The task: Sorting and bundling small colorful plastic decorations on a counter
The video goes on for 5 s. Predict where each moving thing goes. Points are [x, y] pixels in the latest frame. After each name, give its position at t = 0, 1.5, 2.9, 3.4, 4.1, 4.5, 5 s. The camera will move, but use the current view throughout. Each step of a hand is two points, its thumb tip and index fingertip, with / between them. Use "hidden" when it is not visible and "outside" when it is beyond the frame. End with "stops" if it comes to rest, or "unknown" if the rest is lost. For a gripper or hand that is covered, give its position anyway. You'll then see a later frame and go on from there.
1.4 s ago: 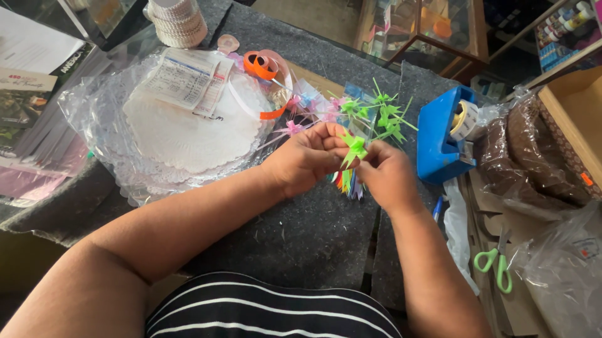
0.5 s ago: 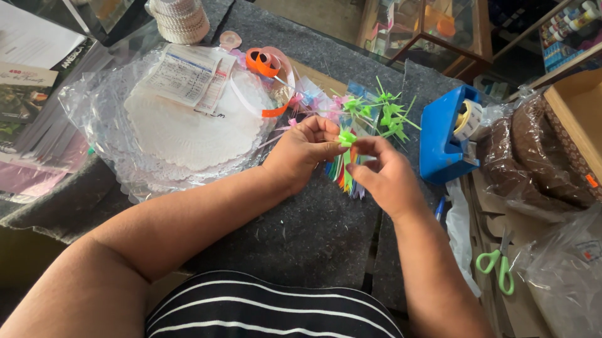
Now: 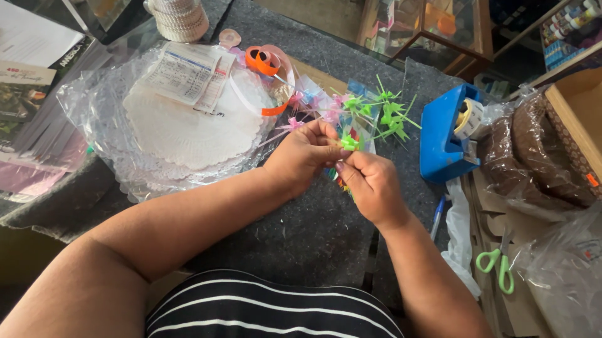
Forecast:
green ribbon pull bow: [350, 143] [327, 109] [350, 137] [342, 127] [351, 139] [338, 118] [336, 112]
left hand: [352, 153]/[340, 138] [332, 119]/[312, 113] [354, 145]/[336, 134] [348, 135]/[329, 126] [355, 150]/[335, 136] [339, 129]/[320, 118] [335, 124]/[318, 113]
right hand: [339, 160]/[340, 175] [347, 167]/[356, 171] [351, 156]/[366, 155] [349, 163]/[366, 154] [355, 156]/[349, 153] [391, 148]/[388, 144] [373, 158]/[377, 152]

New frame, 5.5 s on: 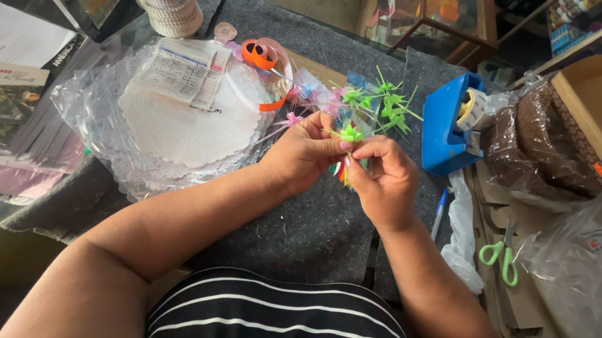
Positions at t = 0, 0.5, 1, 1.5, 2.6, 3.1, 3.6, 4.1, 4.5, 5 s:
green ribbon pull bow: [350, 134] [311, 78] [323, 94] [327, 100] [347, 132] [350, 140] [362, 161] [345, 107] [348, 129] [340, 106]
left hand: [351, 143]/[334, 132] [314, 89]/[298, 82] [326, 104]/[311, 96] [328, 112]/[316, 103] [346, 141]/[334, 128] [351, 150]/[341, 135] [359, 183]/[364, 174] [337, 120]/[342, 120] [348, 142]/[347, 141] [333, 113]/[333, 121]
right hand: [347, 156]/[358, 159] [363, 170]/[375, 170] [346, 161]/[345, 160] [347, 166]/[349, 165] [351, 144]/[353, 140] [364, 139]/[366, 140] [380, 139]/[382, 140] [347, 147]/[349, 150] [346, 156]/[346, 162] [353, 148]/[352, 157]

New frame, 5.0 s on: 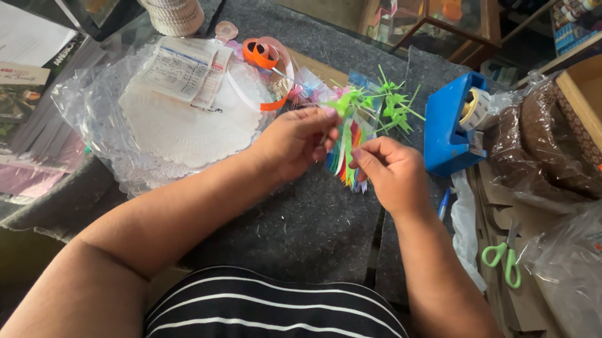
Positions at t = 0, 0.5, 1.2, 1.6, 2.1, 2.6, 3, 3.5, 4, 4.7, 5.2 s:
green ribbon pull bow: [342, 105] [351, 132] [347, 172] [347, 171] [348, 174] [349, 176] [351, 170] [349, 172] [348, 167] [353, 135] [352, 137]
left hand: [335, 113]/[336, 121] [352, 140]/[348, 144] [351, 157]/[352, 158] [353, 150]/[353, 151] [354, 162]/[354, 161] [352, 155]/[348, 156] [349, 154]/[345, 156] [347, 151]/[343, 154] [347, 141]/[341, 144] [337, 128]/[333, 131] [328, 123]/[328, 129]
right hand: [355, 148]/[355, 157] [347, 155]/[347, 163] [374, 138]/[366, 136] [355, 152]/[350, 138] [357, 152]/[353, 150] [355, 155]/[354, 158] [354, 155]/[354, 157] [353, 154]/[351, 144] [371, 146]/[374, 148] [389, 145]/[390, 148] [385, 148]/[385, 155]

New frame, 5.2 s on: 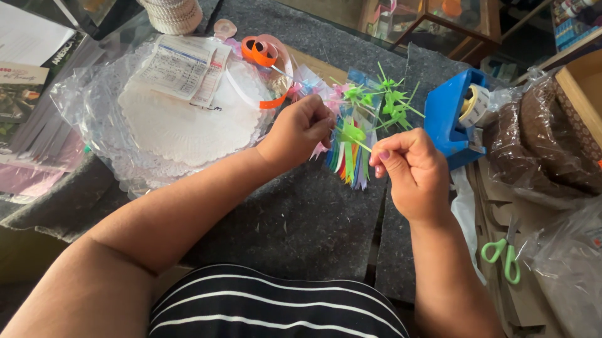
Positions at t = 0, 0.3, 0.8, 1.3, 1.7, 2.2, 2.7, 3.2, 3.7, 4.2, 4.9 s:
green ribbon pull bow: [352, 134] [354, 133] [367, 126] [387, 116] stops
flat green pull-bow ribbon strip: hidden hidden hidden hidden hidden hidden hidden [365, 157] [364, 160] [358, 164] [368, 175]
left hand: [328, 121]/[328, 126] [327, 121]/[328, 128] [336, 127]/[333, 131] [319, 116]/[319, 96] [344, 175]/[346, 169] [342, 182]/[342, 176] [339, 185]/[344, 175] stops
right hand: [385, 145]/[385, 152] [391, 143]/[390, 150] [421, 120]/[422, 120] [397, 127]/[419, 99] [377, 143]/[381, 140] [361, 162]/[369, 159] [361, 164]/[370, 162] [363, 163]/[373, 157] [368, 162]/[370, 153] [360, 175]/[366, 170] [368, 175]/[374, 181]

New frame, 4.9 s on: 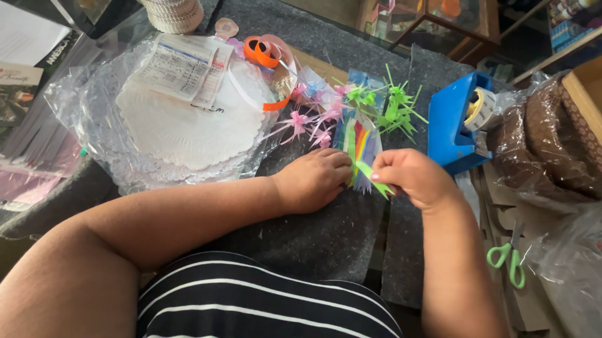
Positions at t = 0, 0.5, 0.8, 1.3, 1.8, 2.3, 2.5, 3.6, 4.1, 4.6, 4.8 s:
flat green pull-bow ribbon strip: [373, 177] [357, 167] [354, 163] [353, 160] [351, 149] [353, 153] [354, 154] [362, 160] stops
left hand: [341, 189]/[347, 178] [361, 183]/[360, 155] [359, 175]/[357, 152] [348, 156]/[352, 156] [348, 146]/[345, 150] [349, 148]/[352, 154] [349, 150]/[350, 153] [364, 160]/[362, 156] [358, 160]/[361, 154] [360, 162]/[355, 158] [356, 157]/[353, 155]
right hand: [373, 178]/[379, 184] [360, 158]/[356, 167] [360, 158]/[355, 165] [349, 156]/[353, 148] [358, 151]/[364, 140] [357, 152]/[359, 145] [360, 151]/[359, 150] [363, 159]/[368, 166] [358, 165]/[363, 166] stops

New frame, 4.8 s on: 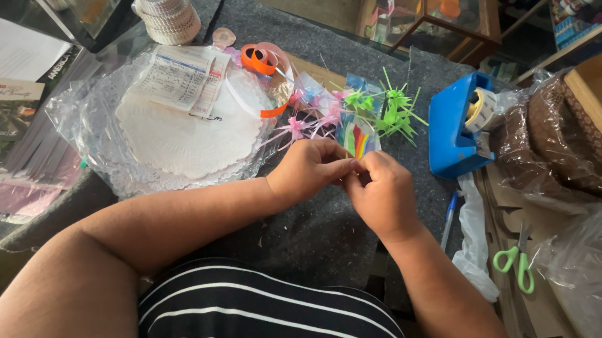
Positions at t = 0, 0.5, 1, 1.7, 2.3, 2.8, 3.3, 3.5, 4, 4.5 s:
flat green pull-bow ribbon strip: [355, 163] [355, 164] [353, 161] [354, 162] [357, 159] [359, 161] [354, 163] [344, 181] [348, 174] [350, 174]
left hand: [353, 161]/[350, 160] [353, 162]/[354, 157] [351, 159]/[352, 157] [352, 161]/[354, 154] [359, 165]/[357, 151] [357, 164]/[356, 151] [361, 168]/[360, 155] [362, 173]/[363, 163] [353, 159]/[350, 154] [353, 159]/[350, 156]
right hand: [355, 168]/[360, 175] [355, 167]/[360, 172] [356, 167]/[360, 171] [356, 162]/[358, 167] [360, 163]/[359, 165] [362, 161]/[356, 161] [355, 161]/[351, 166] [356, 164]/[352, 167] [356, 161]/[356, 157] [351, 161]/[360, 155]

